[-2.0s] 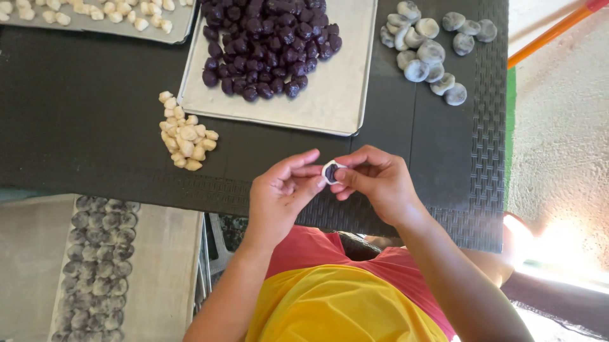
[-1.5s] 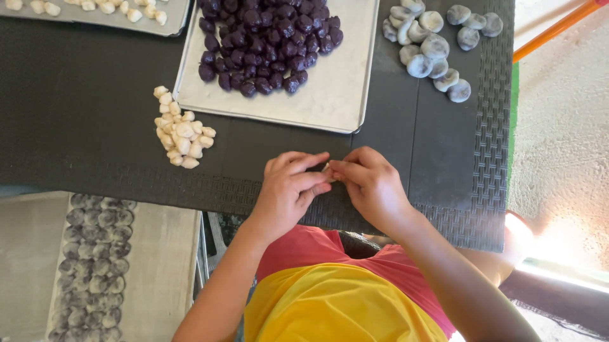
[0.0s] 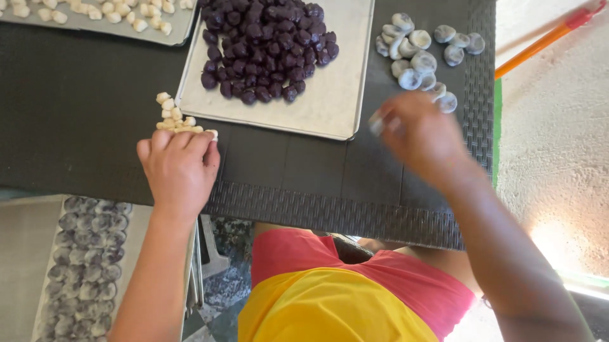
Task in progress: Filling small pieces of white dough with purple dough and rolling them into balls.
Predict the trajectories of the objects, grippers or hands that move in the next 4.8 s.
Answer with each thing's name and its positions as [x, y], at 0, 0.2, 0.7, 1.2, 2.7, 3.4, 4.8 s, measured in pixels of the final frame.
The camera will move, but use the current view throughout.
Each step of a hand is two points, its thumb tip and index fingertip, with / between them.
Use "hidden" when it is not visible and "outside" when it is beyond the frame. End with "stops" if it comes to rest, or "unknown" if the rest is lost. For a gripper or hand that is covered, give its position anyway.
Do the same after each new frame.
white dough piece: [378, 124] [395, 106] [444, 52] stops
white dough piece: [211, 136] [282, 157] [315, 169] [312, 173] [332, 173] [324, 174] hidden
white dough piece: hidden [211, 133] [211, 133] [211, 133] [211, 133] [211, 133] [299, 167]
left hand: [215, 145]/[212, 140] [276, 163]/[276, 152] [320, 209]/[312, 167] [318, 209]/[321, 176] [329, 181]/[322, 160] [324, 177]/[316, 164] [296, 170]/[290, 155]
right hand: [386, 133]/[380, 120] [380, 124]/[379, 113] [314, 202]/[313, 170] [279, 97]/[300, 76] [332, 169]/[332, 161] [329, 180]/[327, 162] [366, 130]/[368, 119]

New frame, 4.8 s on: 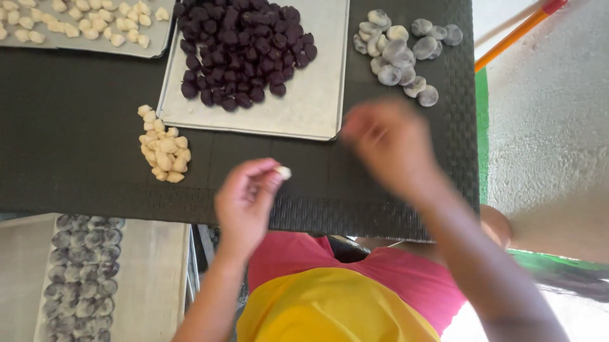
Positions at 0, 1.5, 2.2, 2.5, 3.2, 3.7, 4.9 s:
white dough piece: [283, 173] [305, 181] [312, 185] [321, 179] [316, 182] [314, 189] [370, 39]
purple dough ball: hidden [307, 166] [313, 189] [316, 179] hidden hidden hidden
left hand: [280, 176]/[273, 162] [299, 185]/[299, 173] [302, 190]/[302, 178] [314, 191]/[307, 170] [311, 184]/[306, 164] [305, 193]/[294, 170] [290, 191]/[293, 181]
right hand: [347, 132]/[349, 121] [304, 175]/[308, 162] [307, 197]/[306, 175] [321, 179]/[321, 168] [315, 184]/[308, 168] [307, 189]/[315, 166] [302, 192]/[299, 173]

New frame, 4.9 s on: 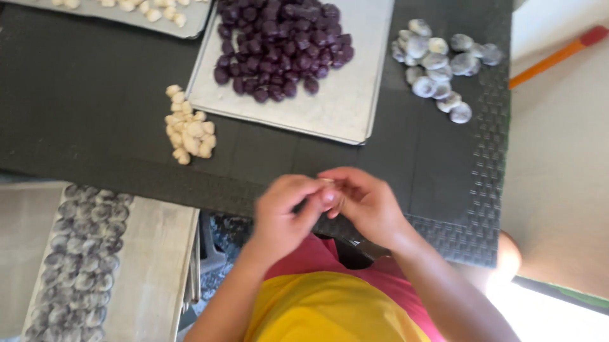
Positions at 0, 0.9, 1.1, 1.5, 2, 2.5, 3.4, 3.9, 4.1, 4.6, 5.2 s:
white dough piece: [327, 182] [316, 174] [316, 178] [315, 183] [315, 185] [336, 172] [326, 190] [326, 192] [327, 188] [418, 48] [418, 48]
white dough piece: hidden hidden hidden hidden hidden hidden hidden hidden [180, 155] [267, 166] [300, 172]
purple dough ball: [310, 85] [310, 85] [309, 87] [320, 165] hidden hidden hidden hidden hidden hidden hidden
left hand: [317, 191]/[322, 182] [321, 211]/[316, 172] [321, 215]/[322, 183] [312, 175]/[310, 168] [313, 188]/[311, 170] [338, 189]/[331, 167] [327, 195]/[315, 168] [217, 154]/[203, 156] [192, 159]/[172, 155] [264, 172]/[259, 165] [313, 188]/[314, 157]
right hand: [327, 193]/[324, 173] [326, 158]/[321, 138] [305, 95]/[319, 77] [318, 175]/[316, 156] [313, 189]/[315, 176] [337, 178]/[335, 170] [321, 187]/[328, 163] [323, 194]/[326, 166] [323, 191]/[322, 166] [398, 121]/[407, 101] [315, 184]/[317, 170]

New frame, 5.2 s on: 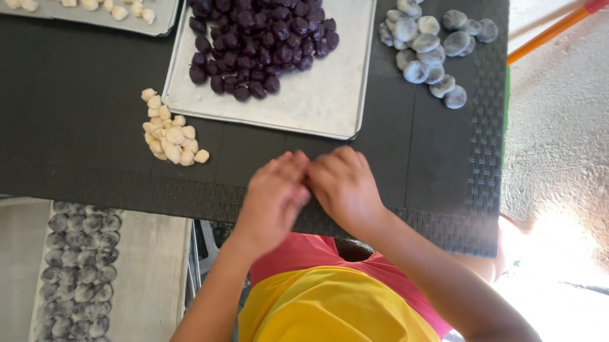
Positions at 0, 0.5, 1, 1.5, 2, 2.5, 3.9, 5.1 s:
white dough piece: [289, 175] [315, 177] [316, 178] [316, 179] [313, 179] [314, 183] [329, 184] [367, 138]
white dough piece: [202, 156] [202, 156] [202, 156] [202, 156] [202, 156] [202, 156] [202, 156] [237, 167]
purple dough ball: hidden hidden [331, 46] [334, 57] [351, 71] [314, 183] hidden hidden
left hand: [305, 190]/[303, 157] [323, 212]/[313, 170] [323, 212]/[312, 173] [321, 211]/[310, 173] [323, 219]/[321, 183] [311, 178]/[310, 175] [328, 185]/[322, 167] [231, 172]/[227, 163]
right hand: [307, 184]/[307, 170] [340, 102]/[334, 83] [328, 25]/[336, 18] [326, 70]/[332, 56] [338, 89]/[342, 80] [319, 194]/[316, 179] [331, 185]/[328, 171] [372, 155]/[375, 145]

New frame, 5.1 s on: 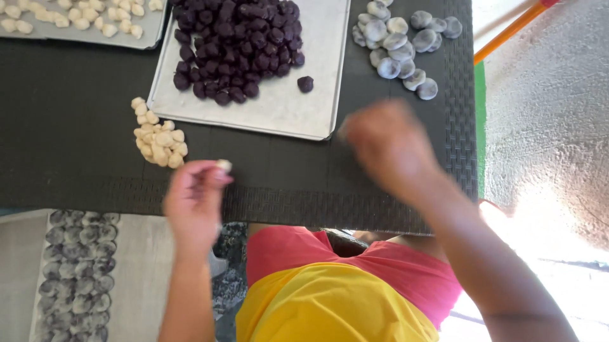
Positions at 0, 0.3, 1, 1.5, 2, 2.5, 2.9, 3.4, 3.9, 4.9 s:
white dough piece: [344, 131] [392, 28] [392, 28] [392, 28] [392, 28] [392, 28] [392, 28] [392, 28] hidden hidden
white dough piece: [224, 165] [249, 167] [307, 171] [311, 175] [308, 178] [325, 175] [316, 177] [318, 184] [314, 183] [389, 27]
purple dough ball: [305, 85] [305, 85] [305, 85] [312, 144] hidden hidden hidden hidden hidden hidden
left hand: [218, 170]/[214, 162] [310, 187]/[299, 165] [317, 213]/[309, 175] [309, 170]/[308, 166] [307, 184]/[302, 167] [320, 179]/[313, 162] [317, 183]/[316, 179] [323, 192]/[311, 161] [215, 157]/[212, 157] [300, 177]/[293, 149]
right hand: [349, 146]/[350, 135] [310, 179]/[311, 163] [318, 148]/[313, 128] [307, 155]/[305, 133] [307, 185]/[309, 172] [324, 173]/[322, 165] [322, 180]/[319, 171] [315, 181]/[320, 161] [310, 183]/[319, 158] [307, 169]/[303, 152]

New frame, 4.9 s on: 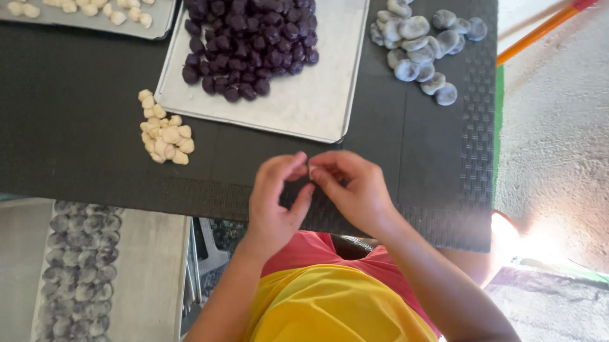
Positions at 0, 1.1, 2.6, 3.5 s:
white dough piece: [311, 171] [314, 178] [332, 176] [322, 187]
left hand: [307, 185]/[302, 157] [316, 204]/[314, 173] [337, 189]/[329, 166] [303, 187]/[305, 172]
right hand: [314, 176]/[311, 158] [300, 53]/[292, 31] [336, 176]/[333, 169] [315, 188]/[329, 163]

